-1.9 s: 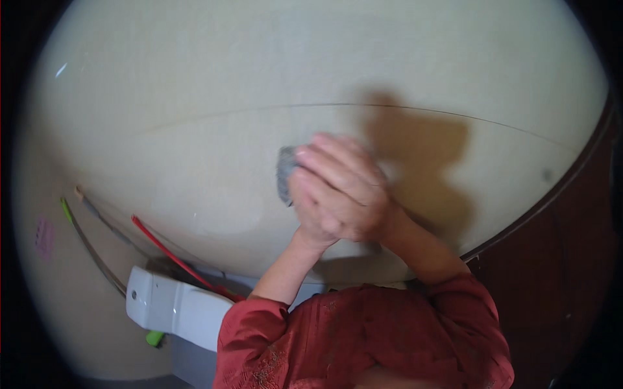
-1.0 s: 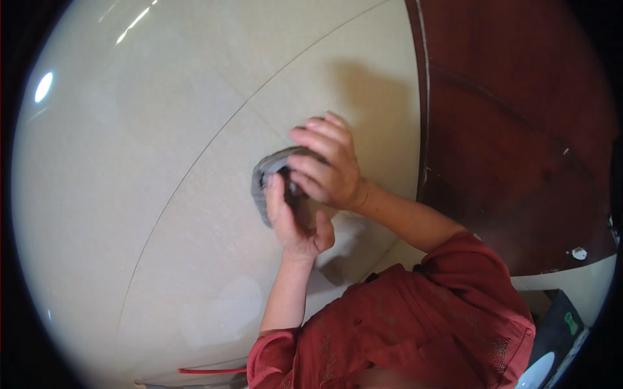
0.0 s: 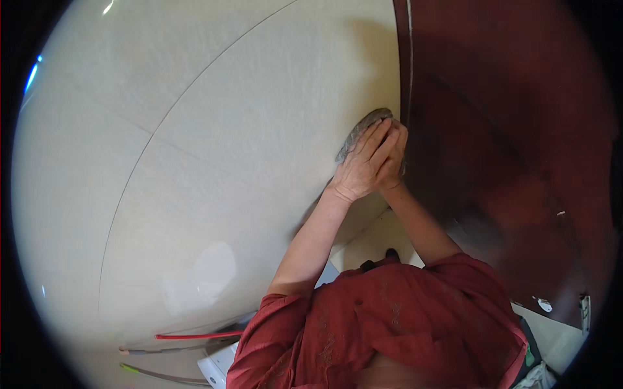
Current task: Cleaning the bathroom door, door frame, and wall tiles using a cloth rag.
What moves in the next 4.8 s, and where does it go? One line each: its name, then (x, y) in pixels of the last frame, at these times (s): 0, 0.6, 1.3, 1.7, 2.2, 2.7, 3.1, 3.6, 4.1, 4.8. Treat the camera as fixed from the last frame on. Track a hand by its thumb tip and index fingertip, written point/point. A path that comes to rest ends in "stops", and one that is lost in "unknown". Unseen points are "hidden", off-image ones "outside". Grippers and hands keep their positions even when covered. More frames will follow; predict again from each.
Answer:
gray cloth rag: (365, 134) (339, 173) (259, 221) (254, 211) (233, 214) (175, 234) (119, 247) (150, 262) (214, 260) (168, 252)
left hand: (387, 161)/(393, 131) (355, 206)/(359, 179) (272, 236)/(259, 222) (270, 220)/(257, 207) (254, 216)/(236, 205) (189, 234)/(173, 230) (136, 243)/(115, 247) (164, 259)/(155, 265) (227, 255)/(217, 260) (181, 251)/(167, 261)
right hand: (368, 139)/(380, 124) (343, 179)/(353, 168) (267, 232)/(257, 227) (272, 224)/(260, 219) (256, 216)/(243, 215) (191, 239)/(179, 239) (128, 251)/(117, 254) (161, 271)/(150, 271) (221, 268)/(213, 267) (173, 251)/(158, 255)

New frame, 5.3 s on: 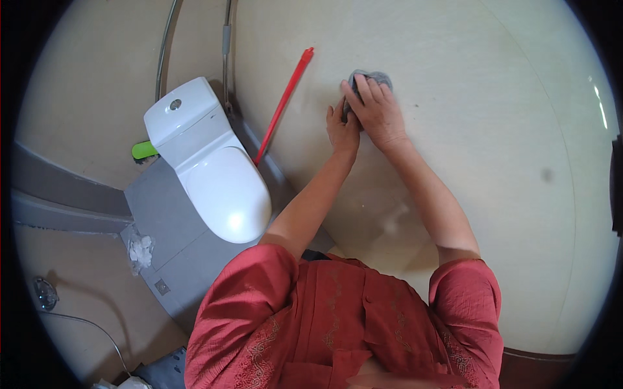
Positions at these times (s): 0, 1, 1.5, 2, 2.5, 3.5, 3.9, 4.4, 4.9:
gray cloth rag: (366, 88) (357, 169) (422, 234) (429, 256) (453, 280) (419, 266) (451, 288) (430, 280) (429, 308)
left hand: (355, 111)/(348, 98) (356, 176)/(352, 171) (410, 227)/(415, 228) (435, 248)/(428, 256) (477, 232)/(498, 243) (480, 230)/(501, 238) (472, 233)/(492, 239) (449, 271)/(464, 281) (449, 270)/(462, 282)
right hand: (361, 104)/(350, 82) (358, 186)/(356, 171) (410, 248)/(420, 236) (423, 254)/(428, 251) (455, 280)/(454, 278) (427, 268)/(429, 264) (456, 282)/(451, 287) (437, 282)/(434, 278) (435, 308)/(428, 309)

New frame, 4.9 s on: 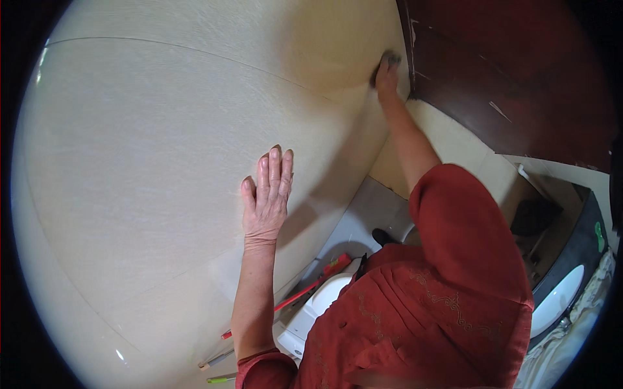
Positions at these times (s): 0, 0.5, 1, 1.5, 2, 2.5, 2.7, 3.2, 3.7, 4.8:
gray cloth rag: (387, 66) (341, 179) (363, 99) (323, 174) (300, 210) (308, 181) (318, 176) (308, 188) (271, 233) (258, 286)
left hand: (285, 178)/(285, 153) (286, 183)/(285, 158) (284, 176)/(287, 150) (286, 225)/(279, 213) (275, 262)/(258, 259) (274, 260)/(252, 274) (283, 254)/(264, 270) (292, 247)/(278, 263) (293, 236)/(277, 250) (304, 224)/(290, 231)
right hand: (381, 60)/(390, 61) (350, 155)/(342, 158) (360, 97)/(362, 100) (321, 166)/(318, 172) (300, 211)/(307, 206) (321, 190)/(309, 192) (323, 184)/(315, 186) (319, 194)/(305, 191) (279, 226)/(267, 244) (271, 278)/(265, 285)

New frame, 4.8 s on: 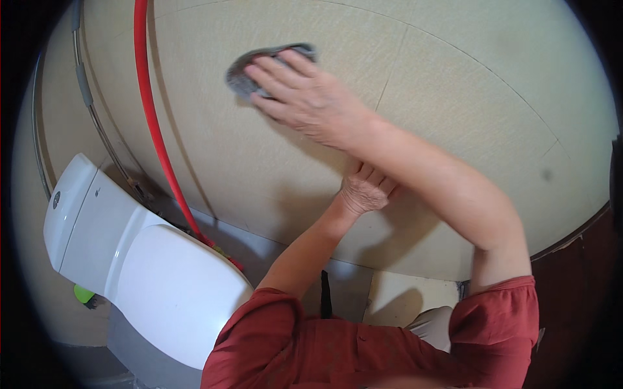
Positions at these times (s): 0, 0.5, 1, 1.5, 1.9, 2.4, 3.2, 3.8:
gray cloth rag: (269, 69) (508, 173) (325, 125) (339, 163) (491, 167) (538, 217) (534, 225) (523, 249)
left hand: (403, 187)/(404, 160) (388, 174)/(396, 136) (397, 65)/(419, 17) (382, 59)/(392, 13) (444, 142)/(462, 93) (462, 202)/(482, 177) (454, 191)/(471, 165) (458, 208)/(478, 193)
right hand: (285, 109)/(262, 91) (483, 186)/(490, 168) (317, 160)/(303, 132) (341, 190)/(328, 172) (460, 179)/(475, 159) (523, 211)/(543, 206) (517, 211)/(534, 211) (523, 240)/(529, 245)

